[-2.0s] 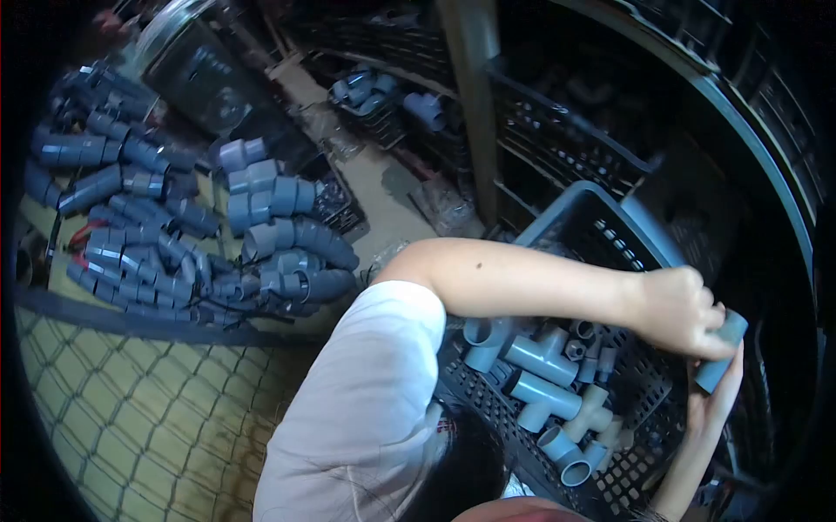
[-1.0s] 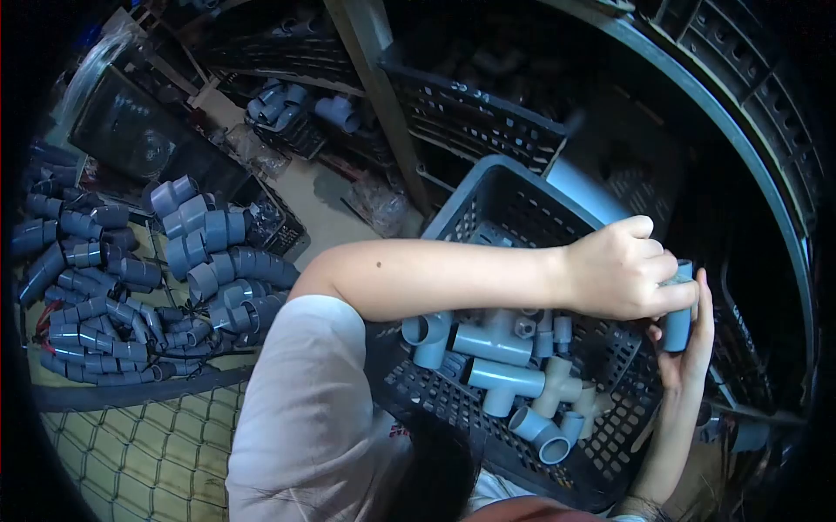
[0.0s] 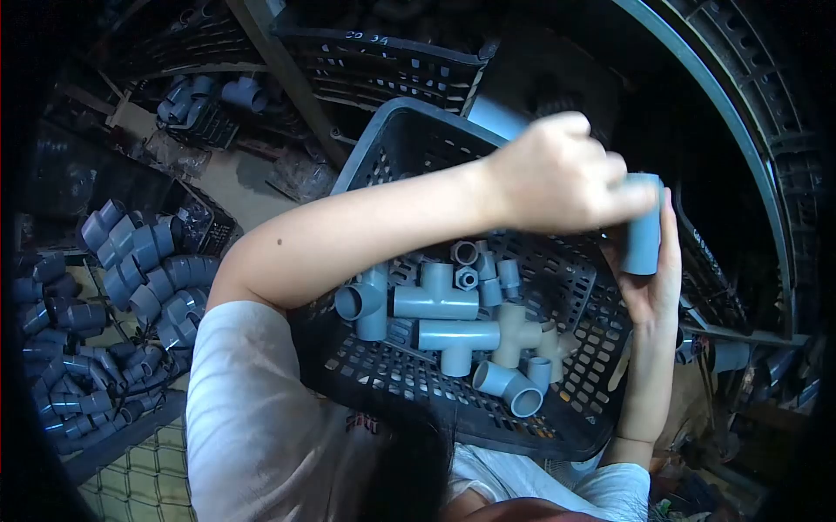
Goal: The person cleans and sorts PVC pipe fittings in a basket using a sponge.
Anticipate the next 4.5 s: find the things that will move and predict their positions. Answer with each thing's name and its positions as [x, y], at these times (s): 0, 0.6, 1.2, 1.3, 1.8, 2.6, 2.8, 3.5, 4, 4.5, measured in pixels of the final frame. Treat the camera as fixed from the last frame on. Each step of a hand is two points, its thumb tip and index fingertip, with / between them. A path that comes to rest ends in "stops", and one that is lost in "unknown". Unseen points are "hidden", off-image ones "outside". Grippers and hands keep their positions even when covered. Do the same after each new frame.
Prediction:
green scouring sponge: [632, 191] [594, 11] [578, 54] [577, 54] [581, 62] [587, 77] [630, 147] [641, 191] [634, 142] [634, 192]
gray PVC straight coupling: [640, 227] [642, 183] hidden hidden hidden hidden hidden hidden hidden hidden
gray PVC threaded adapter: [464, 253] [464, 253] [464, 253] [464, 253] [464, 253] [580, 158] [615, 176] [626, 161] [639, 174] [638, 175]
left hand: [615, 203]/[636, 191] [624, 31]/[601, 8] [581, 60]/[565, 45] [580, 64]/[565, 47] [585, 43]/[561, 30] [604, 91]/[606, 68] [619, 159]/[632, 130] [605, 182]/[657, 174] [603, 158]/[650, 148] [603, 205]/[649, 200]
right hand: [670, 197]/[630, 195] [657, 157]/[639, 154] [590, 119]/[601, 105] [587, 122]/[597, 111] [531, 126]/[552, 122] [604, 181]/[598, 138] [645, 163]/[617, 137] [662, 168]/[632, 129] [672, 171]/[640, 138] [670, 172]/[635, 164]

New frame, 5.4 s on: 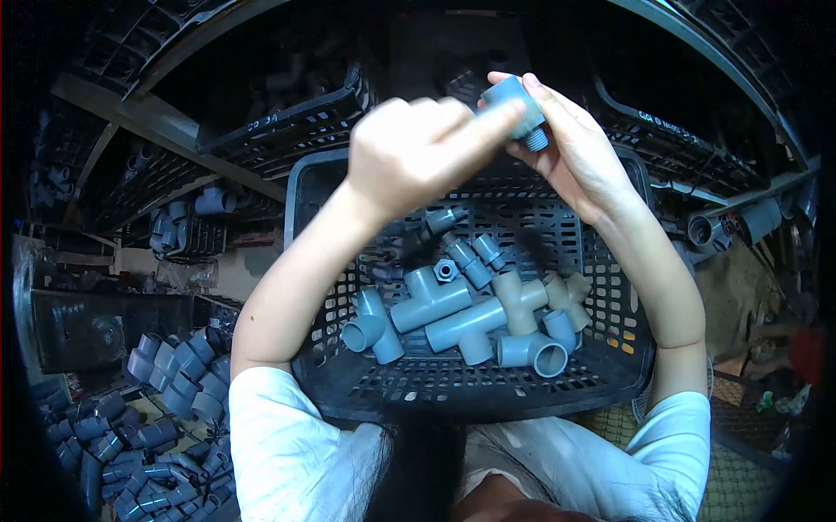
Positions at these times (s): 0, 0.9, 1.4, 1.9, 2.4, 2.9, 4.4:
green scouring sponge: [515, 115] [505, 105] [524, 133] [521, 128] [527, 141] [516, 105] [513, 113]
gray PVC threaded adapter: [519, 111] [527, 116] [517, 119] [536, 123] [528, 121] [544, 137] [526, 136]
left hand: [479, 126]/[519, 103] [488, 134]/[510, 95] [502, 166]/[542, 140] [481, 132]/[516, 101] [504, 168]/[544, 150] [507, 151]/[538, 115] [483, 134]/[523, 108]
right hand: [531, 76]/[490, 85] [547, 75]/[503, 95] [534, 80]/[494, 112] [537, 79]/[507, 121] [538, 73]/[498, 107] [534, 80]/[507, 109] [521, 76]/[493, 102]

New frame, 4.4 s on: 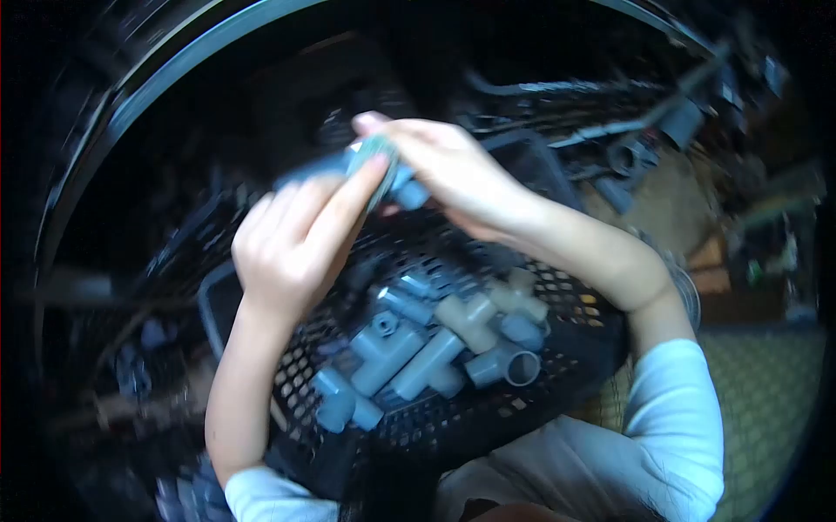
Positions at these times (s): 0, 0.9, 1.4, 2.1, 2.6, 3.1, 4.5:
green scouring sponge: [375, 167] [415, 204] [294, 117] [274, 136] [252, 138] [237, 181] [347, 142]
gray PVC threaded adapter: [400, 183] [385, 164] [366, 116] hidden hidden hidden hidden
gray PVC threaded adapter: [421, 283] [421, 283] [421, 283] [421, 283] [421, 283] [421, 283] [386, 164]
left hand: [353, 202]/[381, 160] [374, 225]/[406, 191] [282, 157]/[287, 113] [272, 161]/[265, 124] [257, 155]/[246, 118] [259, 165]/[221, 142] [323, 206]/[354, 146]
right hand: [367, 120]/[352, 158] [376, 117]/[361, 151] [347, 104]/[361, 89] [344, 121]/[340, 102] [338, 91]/[335, 71] [387, 294]/[381, 273] [378, 127]/[350, 154]

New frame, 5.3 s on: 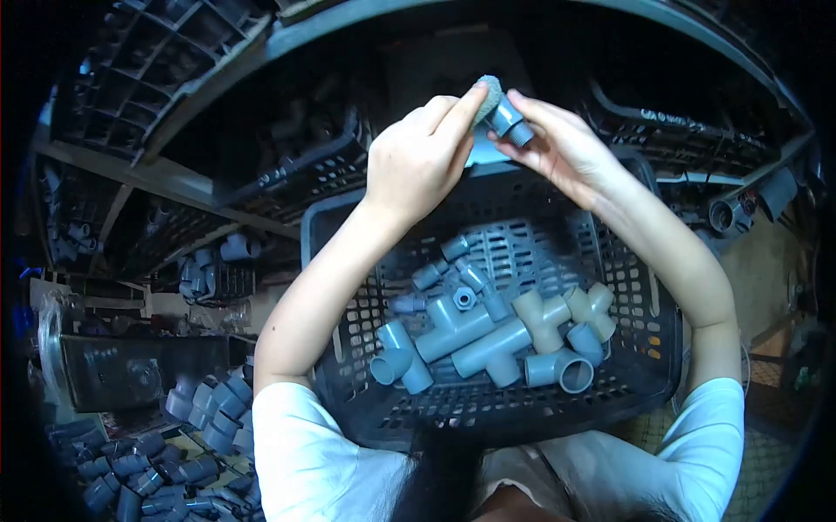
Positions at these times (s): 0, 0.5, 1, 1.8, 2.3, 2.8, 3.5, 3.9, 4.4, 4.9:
green scouring sponge: [486, 98] [494, 86] [482, 91] [470, 81] [489, 104] [488, 101] [502, 112] [498, 107] [458, 88] [463, 79]
gray PVC threaded adapter: [509, 121] [482, 81] [495, 91] [496, 100] [481, 93] [481, 97] [478, 96] [481, 92] [486, 103] [494, 98]
left hand: [462, 130]/[486, 85] [465, 127]/[505, 90] [455, 126]/[494, 87] [449, 127]/[486, 83] [455, 132]/[501, 107] [460, 135]/[502, 103] [465, 145]/[511, 121] [458, 138]/[502, 112] [438, 125]/[477, 98] [445, 122]/[479, 87]
right hand: [511, 99]/[491, 104] [498, 51]/[475, 73] [502, 64]/[475, 87] [499, 74]/[473, 99] [502, 69]/[476, 107] [498, 76]/[472, 95] [498, 66]/[473, 93] [499, 70]/[479, 96] stops

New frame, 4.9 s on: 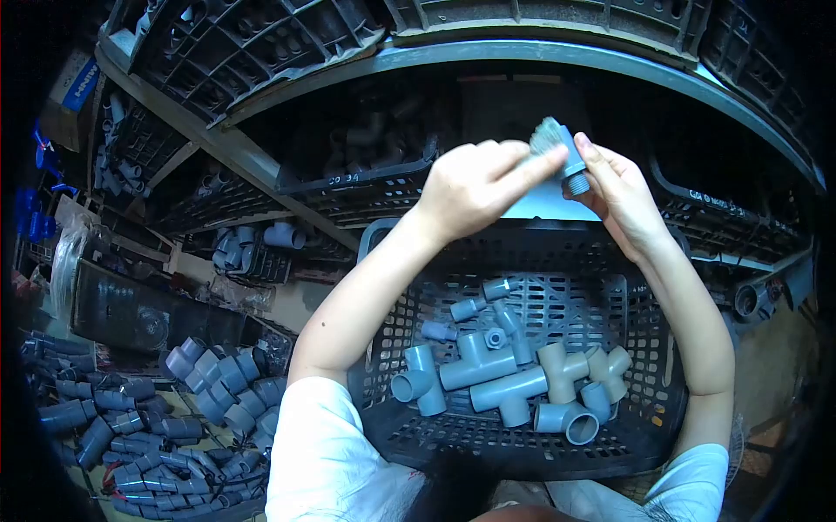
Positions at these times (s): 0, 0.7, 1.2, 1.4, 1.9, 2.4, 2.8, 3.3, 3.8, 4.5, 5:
green scouring sponge: [547, 138] [565, 157] [577, 169] [554, 150] [555, 165] [542, 149] [552, 157] [569, 182] [551, 151] stops
gray PVC threaded adapter: [570, 162] [569, 166] [571, 153] [574, 175] [566, 172] [563, 180] [570, 180] [561, 168] [560, 177] [571, 173] [569, 175]
left hand: [522, 173]/[560, 150] [539, 187]/[578, 160] [540, 184]/[579, 162] [521, 164]/[556, 139] [526, 199]/[572, 178] [523, 183]/[557, 155] [530, 192]/[567, 169] [535, 197]/[575, 176] [519, 175]/[548, 138] [538, 190]/[569, 159] [534, 184]/[567, 153]

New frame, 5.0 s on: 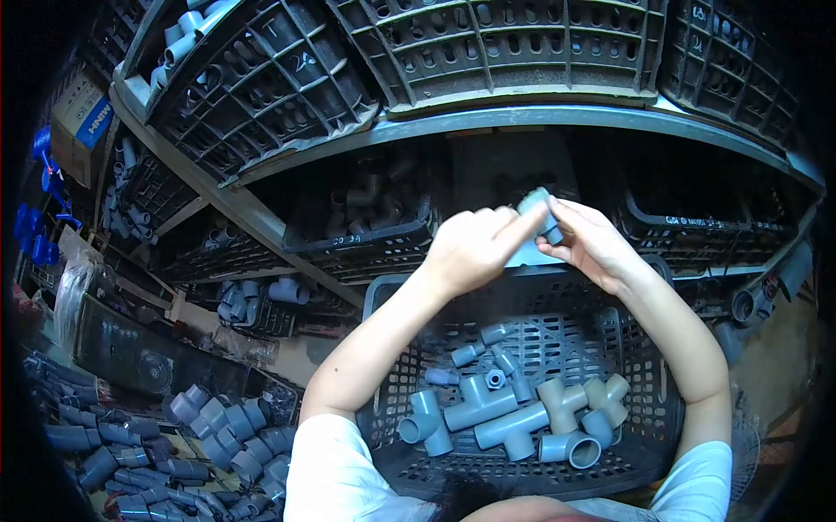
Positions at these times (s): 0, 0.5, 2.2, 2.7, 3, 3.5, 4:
green scouring sponge: [533, 206] [553, 228] [478, 174] [484, 203] [487, 221] [492, 254] [573, 328]
small gray PVC hex adapter: [495, 378] [495, 378] [495, 378] [495, 378] [495, 378] [499, 375] [561, 285]
left hand: [516, 236]/[542, 205] [518, 251]/[549, 223] [478, 188]/[473, 159] [483, 189]/[486, 176] [495, 203]/[501, 183] [500, 265]/[491, 228] [537, 339]/[576, 324]
right hand: [554, 201]/[534, 205] [557, 194]/[537, 212] [550, 219]/[556, 198] [527, 191]/[537, 187] [500, 342]/[504, 317] [490, 388]/[495, 368] [575, 254]/[537, 275]

